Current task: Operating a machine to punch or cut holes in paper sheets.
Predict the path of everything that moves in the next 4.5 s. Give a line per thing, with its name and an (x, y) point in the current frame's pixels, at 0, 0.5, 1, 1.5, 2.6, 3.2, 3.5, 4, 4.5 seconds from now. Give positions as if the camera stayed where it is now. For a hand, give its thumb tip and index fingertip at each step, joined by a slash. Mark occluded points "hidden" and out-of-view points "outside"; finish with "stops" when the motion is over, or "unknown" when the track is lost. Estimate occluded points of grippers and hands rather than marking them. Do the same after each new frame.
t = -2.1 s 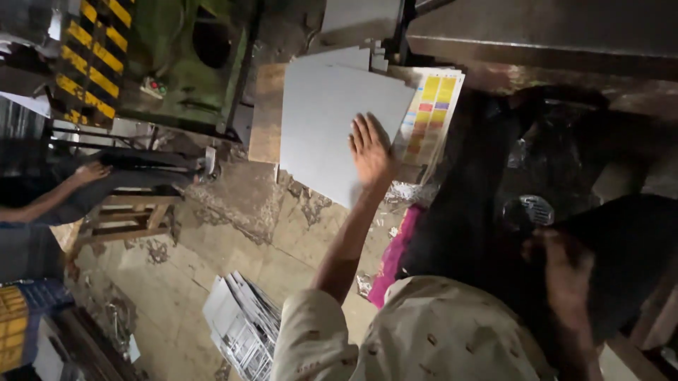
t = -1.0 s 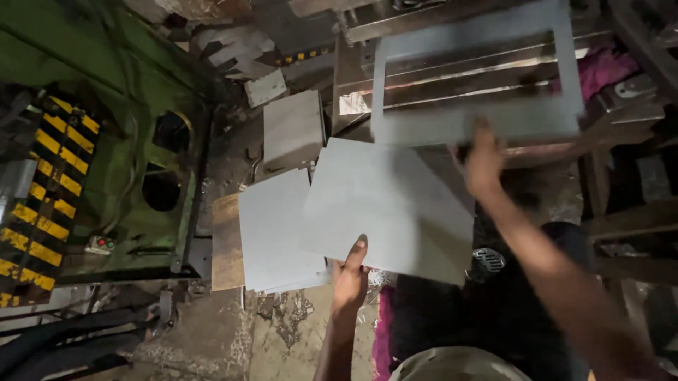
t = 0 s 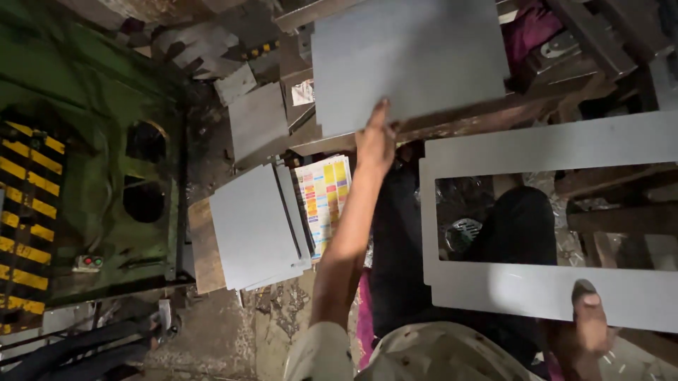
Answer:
grey sheet: (561, 217) (537, 224) (643, 243) outside hidden hidden hidden hidden hidden
grey sheet: (408, 58) (387, 17) (377, 17) (377, 17) hidden (408, 23) (425, 51) (557, 187) (548, 213)
grey sheet: (254, 226) (254, 226) (254, 226) (254, 226) (262, 240) (332, 216) (346, 191) (392, 48) (389, 19)
left hand: (384, 103)/(383, 94) (371, 28)/(378, 43) (424, 109)/(433, 103) (442, 218)/(442, 214) (295, 234)/(277, 229) (305, 257)/(294, 245) (330, 233)/(322, 222) (378, 88)/(390, 95) (397, 21)/(409, 32)
right hand: (553, 367)/(577, 356) (532, 291)/(547, 284) (644, 330)/(635, 316) outside (456, 224)/(456, 225) (429, 2)/(411, 37) (431, 106)/(423, 102) (542, 273)/(564, 262) (531, 289)/(546, 275)

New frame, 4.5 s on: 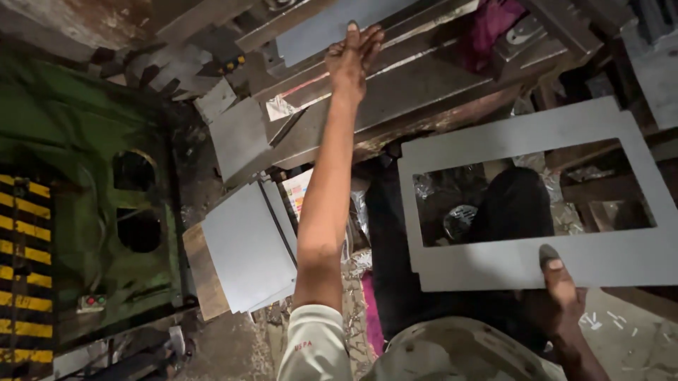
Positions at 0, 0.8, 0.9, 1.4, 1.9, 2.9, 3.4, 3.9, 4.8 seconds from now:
grey sheet: (344, 23) (357, 22) (357, 22) hidden hidden (528, 148) (545, 185) (553, 199) outside
grey sheet: (247, 247) (247, 247) (247, 247) (262, 246) (190, 251) (366, 95) (372, 18) (371, 15) (377, 21)
left hand: (353, 24)/(367, 32) (386, 214)/(391, 205) (361, 218)/(363, 209) (312, 226)/(267, 234) (197, 293)/(204, 295) (346, 153)/(347, 148) (357, 54)/(358, 64) (359, 21)/(369, 31) (421, 217)/(425, 210)

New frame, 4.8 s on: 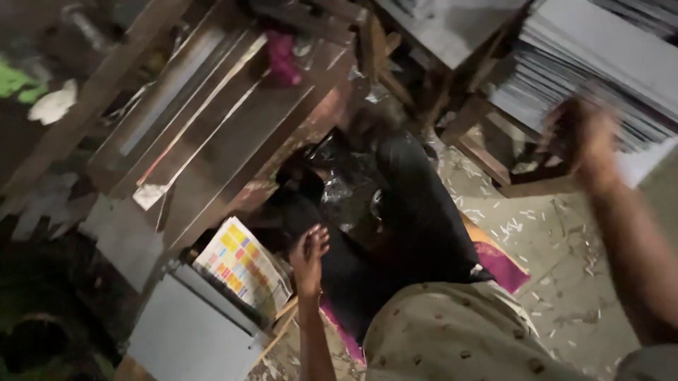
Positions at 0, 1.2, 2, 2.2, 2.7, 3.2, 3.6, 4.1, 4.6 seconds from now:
grey sheet: (169, 93) (169, 93) (341, 137) (394, 133) (379, 172) (473, 121) (675, 7) (624, 30) (675, 22)
grey sheet: (191, 339) outside (229, 196) (197, 126) (178, 88) (168, 96) stops
left hand: (313, 236)/(316, 227) outside (267, 249)/(246, 236) (214, 177)/(223, 170) (176, 102)/(192, 102) (292, 155)/(301, 152) (337, 211)/(337, 204) (335, 222)/(334, 216) (342, 221)/(340, 215)
right hand: (593, 98)/(562, 118) (223, 86)/(232, 102) (390, 202)/(399, 173) (447, 190)/(449, 177) (427, 220)/(424, 205) (493, 206)/(497, 190) outside/(662, 88) (544, 54)/(588, 22) (533, 80)/(613, 10)

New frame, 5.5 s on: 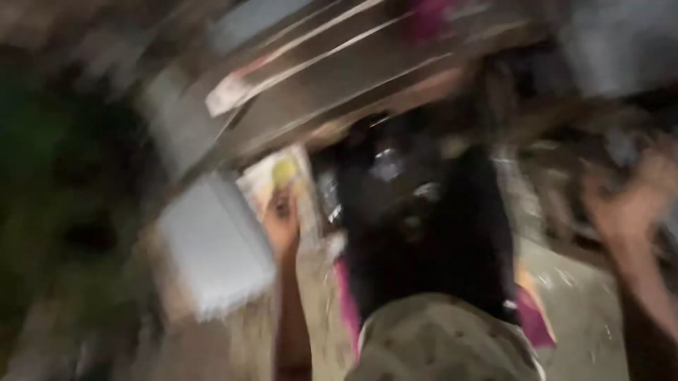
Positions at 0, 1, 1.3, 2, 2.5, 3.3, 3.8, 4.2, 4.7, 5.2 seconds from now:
grey sheet: (260, 16) (260, 16) outside (476, 148) (463, 173) hidden hidden hidden hidden hidden
grey sheet: (215, 246) (133, 262) (296, 246) (296, 42) outside (248, 40) (248, 40) (248, 40) (248, 40) (318, 11)
grey sheet: hidden hidden (212, 234) (212, 234) (212, 234) (212, 234) (212, 234) (215, 239) (169, 260) (297, 211)
left hand: (291, 194)/(285, 190) (156, 303)/(157, 297) (270, 284)/(268, 267) (300, 100)/(309, 99) (287, 4)/(296, 18) (387, 171)/(390, 167) (370, 199)/(368, 189) (259, 200)/(214, 222) (183, 280)/(180, 280) (282, 262)/(276, 244)
right hand: (594, 175)/(639, 157) (363, 24)/(351, 51) outside/(321, 14) (488, 224)/(510, 208) (496, 233)/(490, 226) unknown

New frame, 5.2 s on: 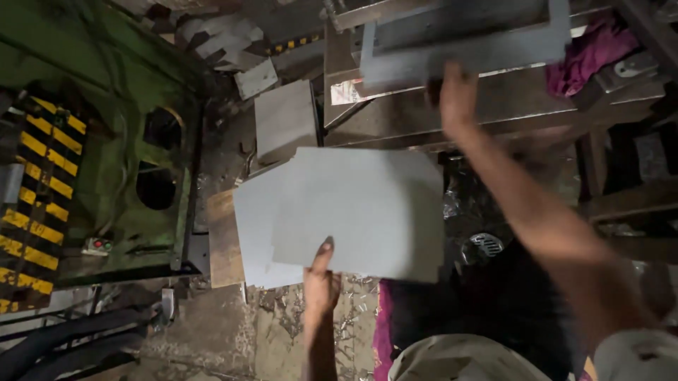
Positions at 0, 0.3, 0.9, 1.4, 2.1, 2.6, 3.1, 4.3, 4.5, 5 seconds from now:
grey sheet: (464, 32) (539, 142) (644, 215) outside hidden hidden hidden hidden hidden hidden
grey sheet: (358, 214) (377, 152) (437, 17) (431, 21) (431, 21) (431, 21) (431, 21) (617, 221) (589, 220) (628, 241)
grey sheet: (260, 228) (260, 228) (260, 228) (260, 228) (260, 228) (280, 215) (240, 229) (459, 20) (457, 7) (458, 8)
left hand: (333, 257)/(330, 238) (365, 195)/(369, 192) (415, 39)/(413, 51) (455, 62)/(465, 58) (441, 216)/(442, 208) (328, 194)/(285, 200) (248, 251)/(241, 244) (441, 54)/(439, 64) (443, 28)/(446, 44) (475, 77)/(479, 75)
right hand: (454, 65)/(453, 67) (531, 227)/(540, 200) (571, 293)/(611, 285) (610, 335)/(635, 325) outside (496, 238)/(489, 242) (490, 82)/(475, 106) (580, 357)/(608, 345) (569, 330)/(591, 315) (657, 324)/(668, 313)

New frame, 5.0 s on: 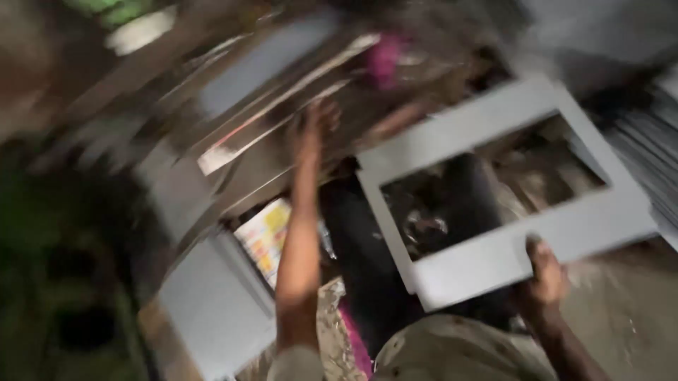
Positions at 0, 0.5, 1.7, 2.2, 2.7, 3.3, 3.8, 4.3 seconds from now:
grey sheet: (267, 61) (267, 61) hidden (298, 56) (437, 153) (458, 185) (508, 178) hidden
grey sheet: (217, 307) (217, 307) (198, 309) (295, 269) (298, 140) (276, 64) (269, 62) (269, 62)
left hand: (311, 109)/(316, 104) (367, 216)/(370, 210) (228, 337)/(208, 327) (280, 320)/(278, 307) (285, 192)/(291, 187) (264, 86)/(272, 97) (318, 103)/(323, 98) (386, 211)/(386, 206)

